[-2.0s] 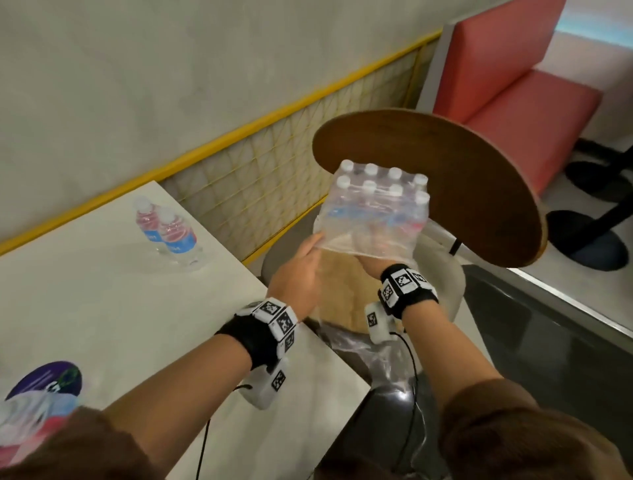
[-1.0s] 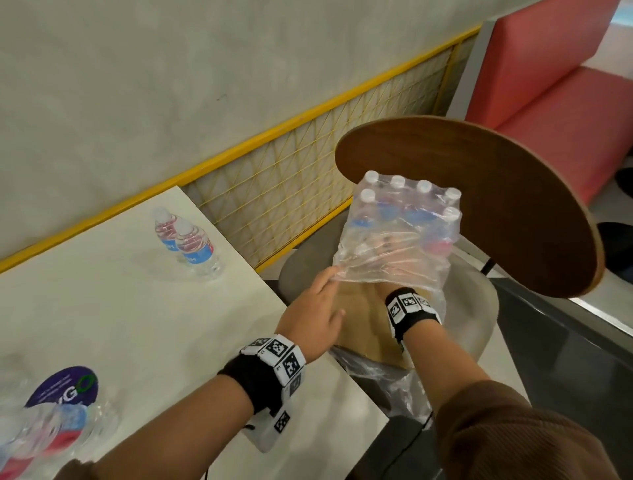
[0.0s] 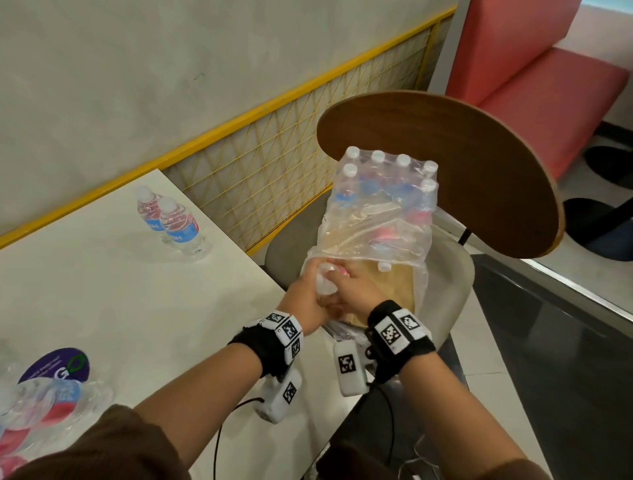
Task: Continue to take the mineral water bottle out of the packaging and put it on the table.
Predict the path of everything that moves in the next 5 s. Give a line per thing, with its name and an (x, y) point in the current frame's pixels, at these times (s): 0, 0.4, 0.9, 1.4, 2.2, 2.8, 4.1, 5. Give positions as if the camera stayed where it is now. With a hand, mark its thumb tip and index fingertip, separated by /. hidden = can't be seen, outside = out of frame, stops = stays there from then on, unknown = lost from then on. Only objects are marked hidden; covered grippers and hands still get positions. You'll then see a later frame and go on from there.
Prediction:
small water bottle with pink and blue label: (331, 278) (332, 273) (279, 298) (117, 401) outside outside outside hidden
small water bottle with pink and blue label: (385, 245) (386, 244) (364, 269) (145, 474) (71, 464) (21, 473) outside hidden
left hand: (341, 307)/(335, 262) (326, 274)/(324, 261) (268, 279)/(261, 279) (131, 384)/(126, 375) outside/(18, 478) outside outside (312, 274)/(328, 247)
right hand: (326, 271)/(327, 266) (368, 288)/(373, 254) (358, 274)/(354, 270) (176, 446)/(165, 451) outside/(105, 416) outside/(69, 430) outside/(48, 468) (335, 316)/(334, 301)

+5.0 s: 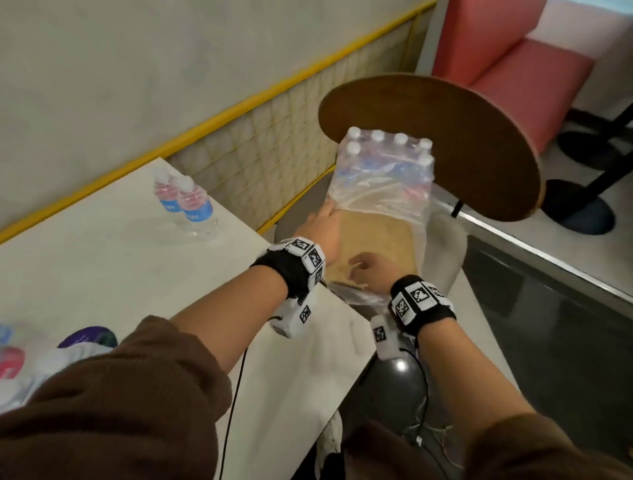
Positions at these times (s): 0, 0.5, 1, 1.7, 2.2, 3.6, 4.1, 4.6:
clear plastic bottle packaging with cardboard base: (380, 218) (380, 216) (381, 208) (379, 212) (378, 212) (343, 263) stops
small water bottle with pink and blue label: (421, 182) (390, 198) (359, 214) (341, 234) (339, 248) (110, 433) (69, 449) outside
small water bottle with pink and blue label: (350, 167) (350, 167) (350, 167) (356, 175) (370, 195) (167, 414) (121, 416) (90, 433)
left hand: (330, 238)/(341, 215) (343, 228)/(350, 197) (364, 229)/(348, 195) (353, 235)/(341, 219) (352, 260)/(343, 233) (89, 365)/(97, 332) (52, 385)/(84, 354) (37, 401)/(73, 390)

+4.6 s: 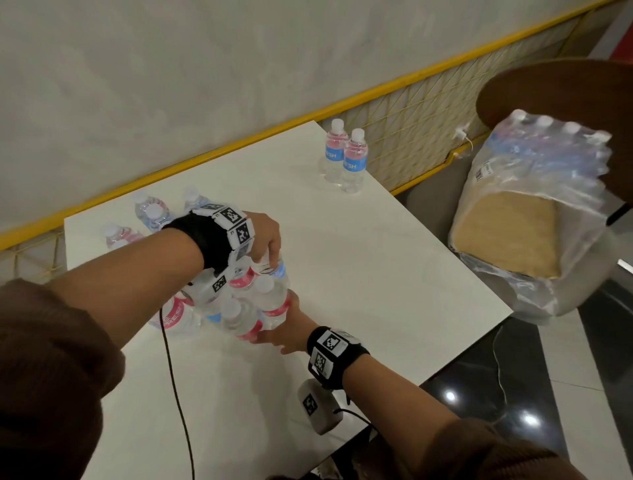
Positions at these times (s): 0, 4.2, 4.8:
clear plastic bottle packaging with cardboard base: (524, 210) (582, 152) (560, 163)
small water bottle with pink and blue label: (509, 135) (491, 196) (473, 214)
left hand: (255, 259)/(269, 263) (512, 188)/(521, 154) (506, 204)/(493, 190)
right hand: (250, 340)/(278, 290) (508, 184)/(504, 188) (518, 193)/(519, 188)

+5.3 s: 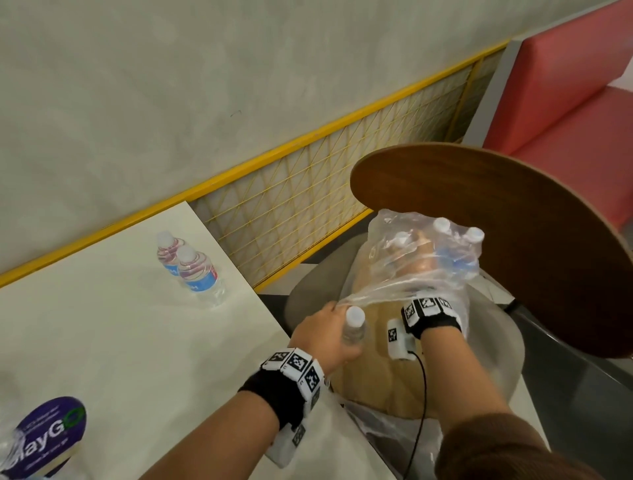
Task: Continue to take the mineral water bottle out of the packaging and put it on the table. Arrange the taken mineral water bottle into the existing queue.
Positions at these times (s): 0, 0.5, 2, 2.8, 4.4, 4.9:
clear plastic bottle packaging with cardboard base: (408, 305) (411, 306) (407, 322) stops
small water bottle with pink and blue label: (352, 329) (354, 342) outside outside hidden hidden
small water bottle with pink and blue label: (405, 251) (402, 348) outside outside outside outside
left hand: (365, 343)/(356, 310) (365, 366)/(355, 336) outside outside outside unknown
right hand: (399, 302)/(410, 288) (380, 343)/(386, 346) outside outside outside outside

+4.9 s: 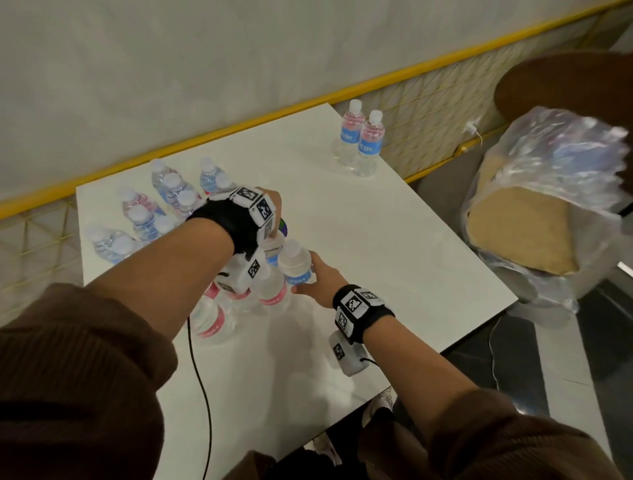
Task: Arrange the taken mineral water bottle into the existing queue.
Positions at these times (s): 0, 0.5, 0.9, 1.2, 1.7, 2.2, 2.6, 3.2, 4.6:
clear plastic bottle packaging with cardboard base: (539, 206) (539, 206) (538, 198) (547, 184) (539, 188) (539, 195) (534, 198) (539, 194) (555, 196)
small water bottle with pink and blue label: (574, 145) (574, 145) (574, 145) (574, 145) (554, 169) (532, 195) (520, 206) (523, 206) (365, 242)
small water bottle with pink and blue label: (603, 154) (603, 154) (603, 154) (603, 154) (603, 154) (603, 154) (601, 155) (576, 162) hidden
right hand: (293, 288)/(303, 253) (424, 261)/(424, 250) (529, 241)/(530, 230) unknown

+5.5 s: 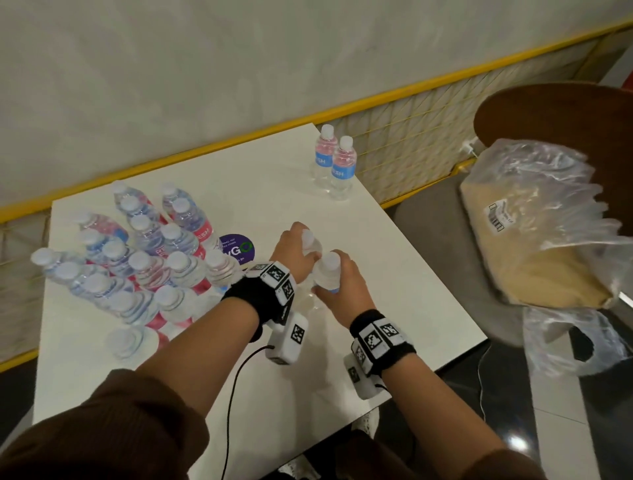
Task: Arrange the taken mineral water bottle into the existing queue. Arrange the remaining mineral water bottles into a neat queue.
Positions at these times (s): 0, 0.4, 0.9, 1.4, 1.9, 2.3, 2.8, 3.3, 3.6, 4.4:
small water bottle with pink and blue label: (310, 253) (353, 229) (355, 205) (356, 185) (358, 180) (358, 181) (357, 181) (356, 181) (356, 180) (337, 178)
small water bottle with pink and blue label: (327, 274) (382, 233) (385, 197) (380, 188) (378, 189) (378, 193) (376, 191) (375, 192) (375, 191) (355, 195)
left hand: (316, 253)/(307, 236) (356, 227)/(352, 206) (366, 224)/(345, 208) (359, 208)/(351, 201) (359, 203)/(349, 193) (361, 207)/(343, 198) (355, 204)/(341, 197) (354, 204)/(341, 196) (353, 207)/(337, 197) (291, 268)/(292, 250)
right hand: (313, 288)/(328, 256) (366, 249)/(388, 221) (370, 225)/(388, 208) (371, 218)/(386, 201) (371, 218)/(388, 202) (371, 225)/(385, 211) (367, 225)/(382, 208) (371, 226)/(384, 209) (372, 225)/(384, 209) (320, 290)/(327, 266)

